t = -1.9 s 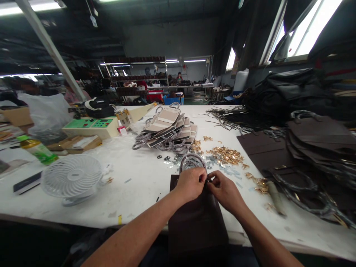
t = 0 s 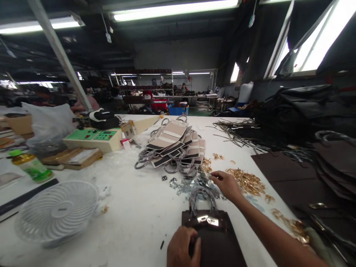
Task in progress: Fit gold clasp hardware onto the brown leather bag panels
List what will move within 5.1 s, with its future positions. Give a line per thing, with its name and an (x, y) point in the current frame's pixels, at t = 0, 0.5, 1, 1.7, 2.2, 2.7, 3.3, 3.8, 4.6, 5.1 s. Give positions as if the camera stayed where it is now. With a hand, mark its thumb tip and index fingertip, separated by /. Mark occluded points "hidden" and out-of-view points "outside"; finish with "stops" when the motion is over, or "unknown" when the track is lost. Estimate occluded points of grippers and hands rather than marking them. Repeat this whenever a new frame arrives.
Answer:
brown leather bag panel with handle: (214, 246) outside outside outside outside outside outside outside outside outside
gold turn-lock clasp: (210, 176) (200, 243) (198, 239) (202, 237) (201, 240) (203, 240) (199, 238) (202, 244) (202, 249) (206, 252)
left hand: (194, 238)/(196, 236) (200, 252)/(203, 238) (197, 244)/(201, 235) (200, 242)/(204, 236) (199, 243)/(203, 233) (201, 243)/(205, 234) (199, 246)/(201, 233) (179, 232)/(177, 230) (192, 238)/(184, 213) (202, 239)/(186, 209)
right hand: (213, 178)/(211, 179) (203, 242)/(204, 245) (202, 244)/(202, 246) (205, 242)/(205, 242) (205, 236)/(203, 241) (207, 235)/(205, 245) (206, 245)/(201, 244) (207, 247)/(204, 251) (207, 252)/(205, 252) (210, 261)/(207, 252)

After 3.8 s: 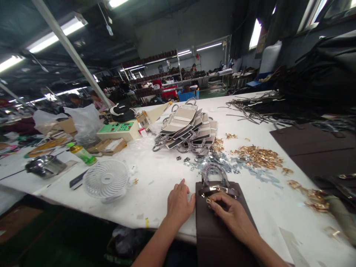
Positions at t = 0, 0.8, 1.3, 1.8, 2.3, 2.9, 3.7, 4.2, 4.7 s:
brown leather bag panel with handle: (221, 230) (221, 230) (219, 223) (221, 227) (225, 224) stops
gold turn-lock clasp: (209, 200) (209, 203) (211, 206) (223, 191) (225, 185) (220, 186) (216, 187) stops
left hand: (191, 194)/(190, 193) (201, 198)/(194, 181) (210, 199)/(195, 177) (207, 186)/(205, 185) (202, 184)/(213, 188) (199, 184)/(212, 187) (198, 182)/(210, 185) (198, 182)/(213, 187) (199, 183)/(208, 182)
right hand: (212, 201)/(211, 205) (212, 205)/(211, 206) (215, 211)/(213, 206) (227, 196)/(225, 191) (228, 188)/(222, 185) (222, 188)/(217, 186) (220, 189)/(214, 189) (220, 190)/(215, 191) (216, 190)/(214, 192)

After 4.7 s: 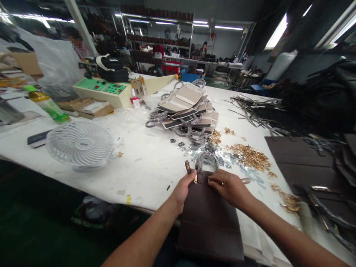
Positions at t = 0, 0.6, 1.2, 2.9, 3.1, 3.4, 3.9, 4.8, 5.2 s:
brown leather bag panel with handle: (209, 211) (208, 214) (236, 219) (187, 95) stops
gold turn-lock clasp: hidden hidden hidden hidden hidden (214, 139) (210, 184) (203, 192) (204, 192)
left hand: (197, 171)/(204, 172) (198, 171)/(206, 176) (250, 192)/(237, 164) unknown
right hand: (211, 181)/(208, 182) (209, 182)/(208, 185) (221, 234)/(241, 190) (217, 122)/(217, 123) (222, 142)/(222, 143) (214, 140)/(214, 141) (214, 181)/(214, 185) (208, 194)/(206, 196) (208, 196)/(205, 194)

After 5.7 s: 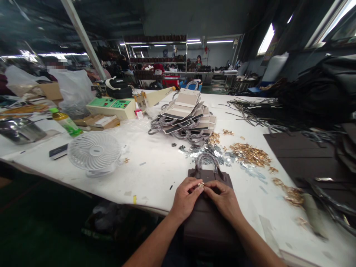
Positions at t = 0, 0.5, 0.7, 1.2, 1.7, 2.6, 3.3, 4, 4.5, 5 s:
brown leather bag panel with handle: (210, 212) (210, 212) (210, 212) (210, 212) (210, 212) (209, 210) (211, 206) stops
gold turn-lock clasp: (202, 185) (203, 187) (202, 187) (202, 186) (202, 187) (215, 177) (214, 173) (212, 175) stops
left hand: (202, 188)/(203, 181) (203, 189)/(206, 185) (202, 189)/(205, 185) (202, 188)/(204, 184) (201, 187)/(204, 182) (208, 179)/(207, 174) (196, 177)/(201, 174) (195, 174)/(200, 171) stops
right hand: (205, 187)/(205, 188) (205, 190)/(206, 194) (205, 190)/(206, 195) (206, 185)/(205, 192) (205, 188)/(201, 183) (221, 179)/(217, 173) (215, 175)/(208, 171) (210, 174)/(207, 174) (210, 176)/(206, 176) (209, 176)/(208, 178)

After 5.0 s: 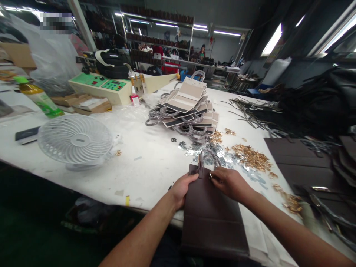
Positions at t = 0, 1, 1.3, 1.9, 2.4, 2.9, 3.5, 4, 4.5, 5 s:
brown leather bag panel with handle: (212, 211) (212, 213) (212, 212) (216, 209) (222, 215) (224, 218) (216, 227) stops
small gold strap loop: hidden hidden hidden hidden (271, 181) (267, 199) (205, 181) (201, 184) (198, 187) (197, 186)
left hand: (199, 177)/(204, 175) (199, 178)/(202, 175) (199, 178)/(203, 175) (205, 175)/(198, 166) (208, 177)/(203, 171) (211, 178)/(202, 181) (194, 179)/(197, 174) (193, 180)/(199, 179) (193, 182)/(198, 179) (192, 182)/(197, 180)
right hand: (214, 179)/(212, 181) (210, 180)/(211, 183) (209, 178)/(208, 180) (233, 177)/(228, 169) (275, 186)/(271, 184) (268, 199)/(269, 200) (208, 184)/(207, 185) (203, 189)/(201, 183) (199, 189)/(197, 188) (198, 188)/(197, 186)

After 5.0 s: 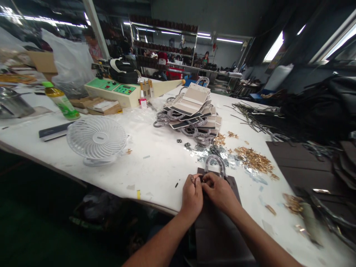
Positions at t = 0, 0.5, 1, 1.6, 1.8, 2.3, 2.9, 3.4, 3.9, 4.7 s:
brown leather bag panel with handle: (218, 218) (222, 214) (226, 210) (229, 215) (227, 213) (227, 220) (227, 217) (228, 217) (225, 216) (229, 221)
small gold strap loop: (270, 209) (270, 209) (274, 204) (280, 207) (265, 204) (227, 194) (240, 184) (242, 185) (253, 187) (258, 188)
left hand: (198, 178)/(202, 176) (200, 176)/(202, 174) (208, 175)/(199, 167) (235, 182)/(239, 179) (236, 182)/(235, 181) (246, 187)/(246, 186) (232, 181)/(236, 176) (243, 174)/(239, 174) (239, 194)/(234, 179) (240, 190)/(236, 177)
right hand: (204, 183)/(203, 182) (206, 182)/(201, 179) (277, 204)/(271, 202) (279, 211)/(273, 205) (267, 205)/(259, 203) (231, 198)/(228, 196) (243, 188)/(240, 189) (243, 189)/(240, 190) (254, 189)/(252, 190) (261, 193)/(257, 192)

